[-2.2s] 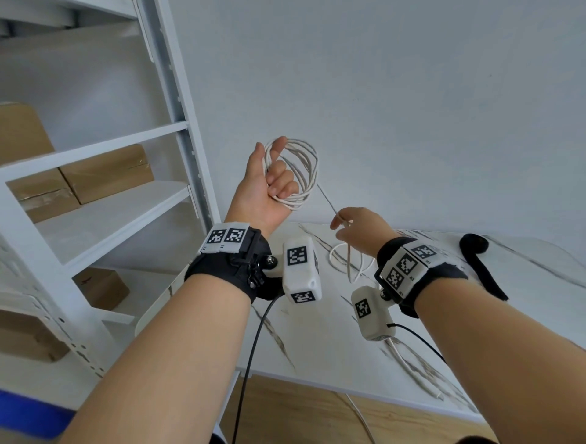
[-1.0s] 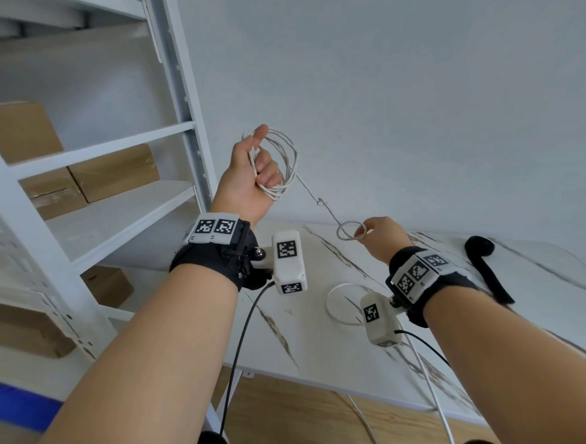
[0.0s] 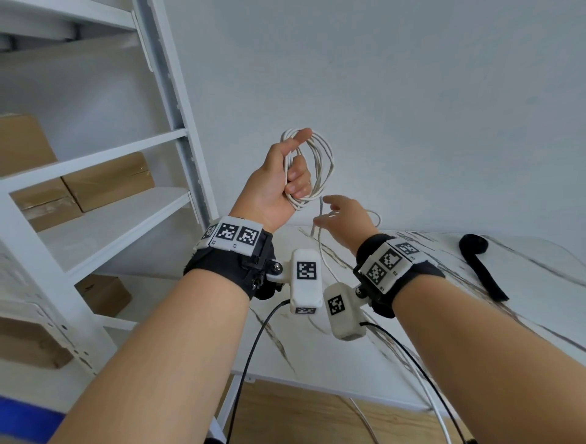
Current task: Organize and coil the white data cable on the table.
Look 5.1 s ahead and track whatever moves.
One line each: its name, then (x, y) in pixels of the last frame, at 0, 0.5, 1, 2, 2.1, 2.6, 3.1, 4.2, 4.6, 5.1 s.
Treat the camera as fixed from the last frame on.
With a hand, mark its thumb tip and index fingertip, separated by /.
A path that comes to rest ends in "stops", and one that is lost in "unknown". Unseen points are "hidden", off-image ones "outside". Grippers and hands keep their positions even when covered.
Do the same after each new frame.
white data cable: (309, 168) (270, 166) (266, 183) (294, 193) (302, 196) (310, 213) (297, 211) (304, 208) (296, 212) (309, 220)
left hand: (295, 147)/(314, 139) (251, 142)/(263, 135) (271, 161)/(271, 150) (299, 193)/(303, 193) (310, 195)/(316, 192) (316, 224)/(312, 220) (303, 197)/(298, 214) (304, 191)/(299, 204) (302, 198)/(296, 212) (322, 211)/(309, 217)
right hand: (317, 219)/(321, 203) (321, 256)/(317, 251) (290, 256)/(297, 270) (342, 198)/(341, 202) (345, 199)/(344, 203) (366, 193)/(356, 194) (339, 205)/(347, 198) (356, 222)/(344, 221) (332, 210)/(331, 215) (347, 218)/(343, 221)

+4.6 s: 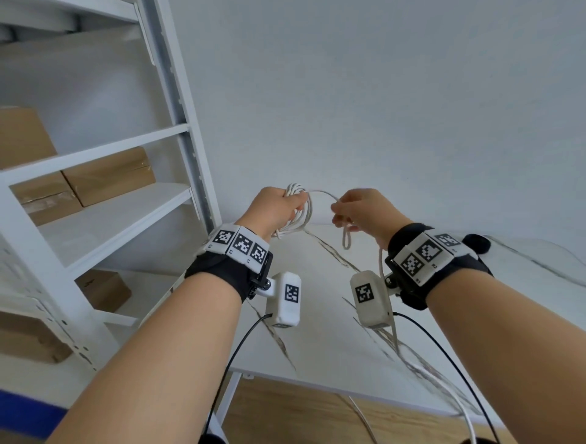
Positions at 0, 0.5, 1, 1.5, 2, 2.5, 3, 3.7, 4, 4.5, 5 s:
white data cable: (299, 209) (311, 218) (296, 220) (318, 225) (298, 211) (278, 206) (262, 207) (275, 199) (287, 199) (293, 208) (260, 200)
left hand: (305, 195)/(299, 209) (325, 208)/(312, 214) (297, 182)/(292, 214) (325, 205)/(313, 222) (292, 177)/(287, 200) (273, 183)/(269, 198) (256, 182)/(254, 200) (268, 174)/(268, 191) (278, 170)/(275, 190) (285, 175)/(282, 197) (251, 176)/(251, 193)
right hand: (335, 207)/(334, 213) (350, 216)/(345, 219) (345, 208)/(346, 215) (351, 190)/(350, 191) (347, 195)/(341, 199) (338, 204)/(341, 197) (396, 181)/(398, 186) (330, 220)/(337, 217) (347, 206)/(345, 214) (374, 197)/(379, 194) (353, 210)/(345, 211)

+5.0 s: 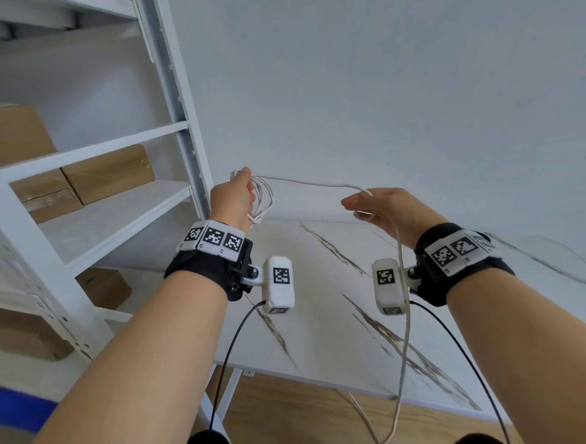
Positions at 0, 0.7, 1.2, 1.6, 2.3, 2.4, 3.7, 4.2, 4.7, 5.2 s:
white data cable: (259, 197) (295, 194) (277, 195) (264, 181) (284, 206) (295, 215) (269, 205) (300, 189) (268, 188) (276, 201)
left hand: (250, 173)/(250, 190) (284, 160)/(285, 181) (279, 172)/(283, 179) (278, 172)/(284, 175) (287, 207)/(288, 217) (301, 212)/(300, 225) (257, 179)/(259, 191) (285, 161)/(287, 175) (260, 162)/(268, 178) (282, 183)/(286, 208)
right hand: (353, 207)/(345, 209) (335, 219)/(342, 233) (306, 263)/(291, 248) (297, 272)/(288, 260) (340, 173)/(345, 197) (345, 169)/(348, 194) (332, 235)/(338, 238) (339, 221)/(339, 226) (299, 280)/(309, 273) (311, 235)/(311, 228)

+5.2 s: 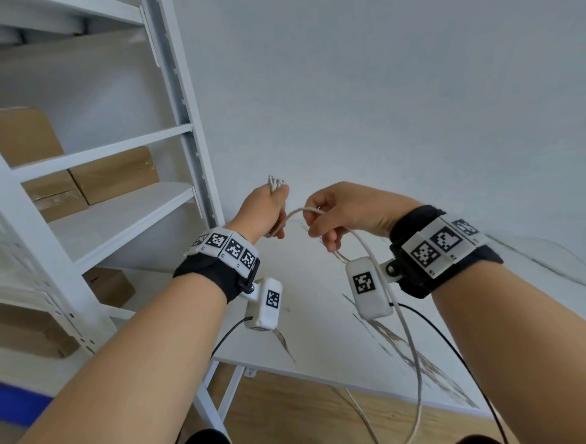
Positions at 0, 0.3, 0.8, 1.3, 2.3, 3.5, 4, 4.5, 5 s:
white data cable: (277, 201) (302, 213) (323, 229) (316, 209) (271, 185) (323, 231) (324, 215) (325, 214) (343, 225)
left hand: (284, 184)/(287, 209) (310, 195)/(300, 216) (332, 194)/(326, 226) (305, 179)/(310, 199) (258, 158)/(271, 173) (333, 199)/(326, 227) (324, 188)/(321, 206) (318, 184)/(319, 202) (333, 197)/(336, 218)
right hand: (312, 235)/(312, 228) (335, 182)/(332, 191) (353, 186)/(362, 190) (347, 210)/(343, 211) (297, 266)/(292, 267) (347, 187)/(346, 189) (346, 186)/(339, 194) (340, 179)/(335, 192) (358, 205)/(348, 205)

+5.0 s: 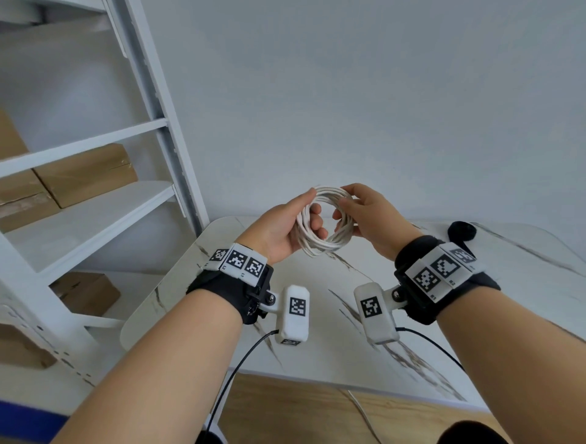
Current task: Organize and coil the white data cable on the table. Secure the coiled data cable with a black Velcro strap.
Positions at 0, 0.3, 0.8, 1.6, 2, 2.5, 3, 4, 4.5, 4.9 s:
white data cable: (326, 220) (346, 242) (368, 271) (378, 285) (377, 286) (378, 286) (362, 260) (379, 259) stops
black Velcro strap: (461, 234) (461, 234) (461, 234) (508, 261) (486, 298) (461, 286) (486, 341) (460, 323) (468, 318) (452, 308)
left hand: (315, 190)/(318, 213) (334, 224)/(338, 235) (355, 238)/(357, 261) (362, 254)/(364, 277) (362, 254)/(364, 278) (363, 254)/(365, 277) (348, 223)/(352, 250) (382, 220)/(379, 246) (381, 218)/(372, 242) (383, 220)/(377, 237)
right hand: (341, 198)/(331, 199) (356, 213)/(348, 218) (375, 242)/(372, 251) (462, 260)/(458, 259) (454, 275)/(437, 270) (426, 255)/(424, 258) (387, 251)/(383, 254) (387, 237)/(395, 245) (383, 234)/(389, 231) (404, 217)/(387, 218)

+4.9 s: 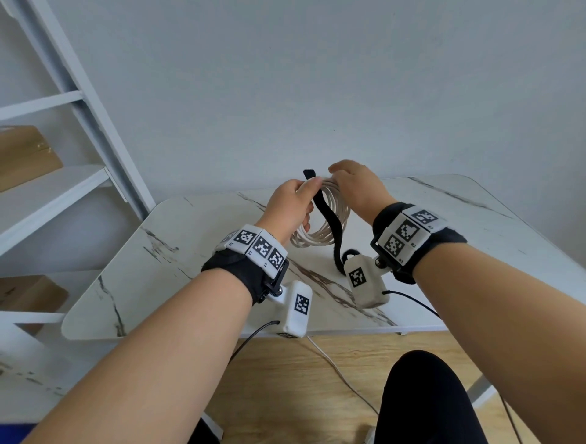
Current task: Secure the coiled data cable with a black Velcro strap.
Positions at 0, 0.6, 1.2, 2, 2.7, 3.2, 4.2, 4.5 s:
white data cable: (320, 213) (325, 220) (318, 219) (293, 216) (308, 209) (304, 202) (311, 208) (309, 208)
black Velcro strap: (333, 221) (332, 227) (327, 222) (305, 194) (318, 176) (309, 177) (317, 182) (314, 182)
left hand: (319, 177)/(317, 195) (326, 184)/(326, 187) (317, 185)/(317, 189) (285, 182)/(285, 186) (307, 171)/(313, 183) (297, 167)/(302, 174) (306, 170)/(308, 177) (303, 169)/(305, 176)
right hand: (338, 173)/(325, 176) (330, 175)/(326, 173) (333, 166)/(328, 167) (321, 194)/(316, 194) (331, 178)/(342, 182) (334, 174)/(313, 185) (331, 204)/(313, 179) (322, 203)/(299, 182)

